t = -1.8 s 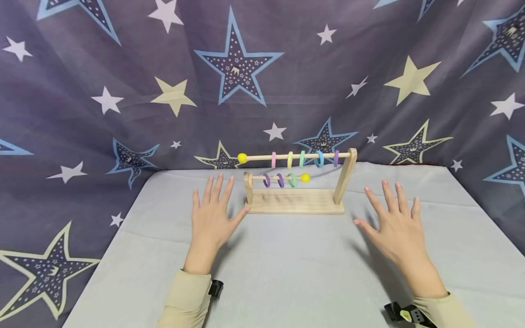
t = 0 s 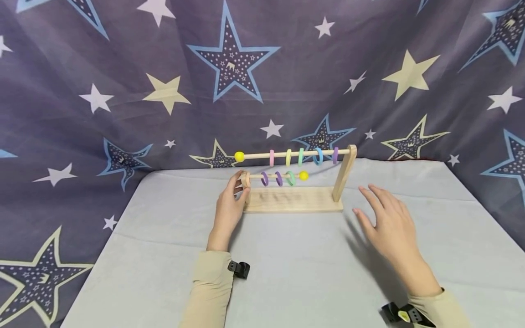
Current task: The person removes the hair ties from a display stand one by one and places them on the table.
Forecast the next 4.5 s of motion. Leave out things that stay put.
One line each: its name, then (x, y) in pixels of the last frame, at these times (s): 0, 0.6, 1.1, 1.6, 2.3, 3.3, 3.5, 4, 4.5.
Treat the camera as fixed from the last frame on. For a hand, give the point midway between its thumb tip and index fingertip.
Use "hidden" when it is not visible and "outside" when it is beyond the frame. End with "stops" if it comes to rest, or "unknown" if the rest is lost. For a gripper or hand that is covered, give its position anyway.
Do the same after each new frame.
green hair tie: (291, 179) (291, 179) (291, 179) (291, 179) (291, 178) (298, 175) (301, 174) (309, 174) (310, 181)
right hand: (352, 199) (333, 196) (307, 188) (294, 185) (286, 183) (293, 181) (297, 180) (304, 179) (305, 186)

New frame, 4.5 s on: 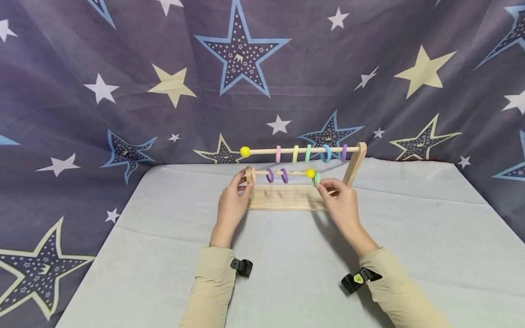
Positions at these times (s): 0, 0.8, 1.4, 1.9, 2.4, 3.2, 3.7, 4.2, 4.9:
green hair tie: (317, 179) (305, 192) (279, 207) (265, 215) (260, 220) stops
right hand: (312, 184) (302, 197) (278, 210) (265, 216) (260, 221) (270, 199) (284, 183) stops

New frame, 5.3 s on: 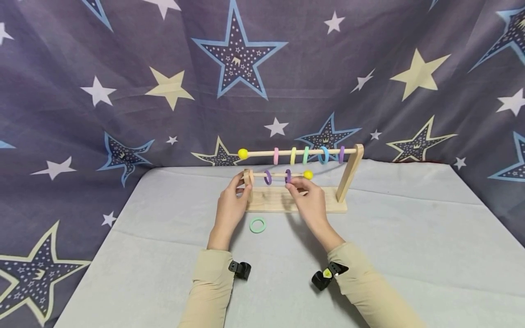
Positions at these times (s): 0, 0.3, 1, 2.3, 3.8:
purple hair tie: (288, 177) (292, 176) (301, 174) (312, 183) (280, 219)
right hand: (282, 183) (286, 182) (294, 181) (304, 190) (279, 223)

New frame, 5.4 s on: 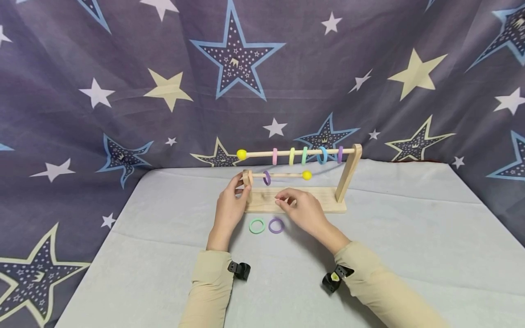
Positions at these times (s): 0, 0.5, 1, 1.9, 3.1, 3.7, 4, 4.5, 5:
purple hair tie: (267, 178) (267, 178) (268, 178) (273, 177) (291, 178) (294, 177) (299, 177) (307, 175) (312, 177)
right hand: (271, 199) (266, 187) (264, 183) (268, 182) (287, 184) (293, 183) (295, 183) (302, 182) (306, 183)

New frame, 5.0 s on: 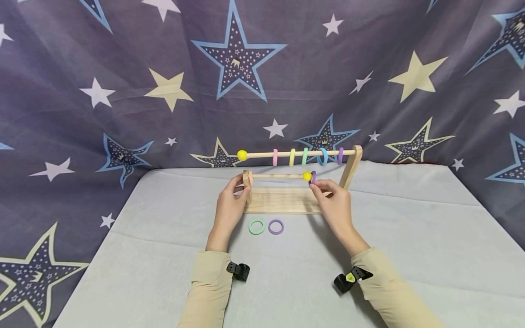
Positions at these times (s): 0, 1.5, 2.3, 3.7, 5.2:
purple hair tie: (313, 178) (294, 200) (291, 214) (292, 228) (291, 228)
right hand: (306, 184) (291, 206) (290, 220) (293, 223) (258, 188)

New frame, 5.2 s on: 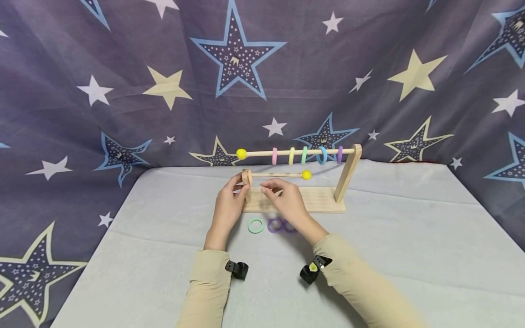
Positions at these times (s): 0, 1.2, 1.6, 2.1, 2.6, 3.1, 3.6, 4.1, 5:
peach hair tie: (250, 177) (251, 177) (259, 178) (271, 177) (284, 178) (296, 176) (304, 175) (310, 177) (313, 202)
right hand: (257, 187) (247, 182) (255, 183) (267, 182) (281, 183) (293, 181) (300, 180) (304, 181) (311, 206)

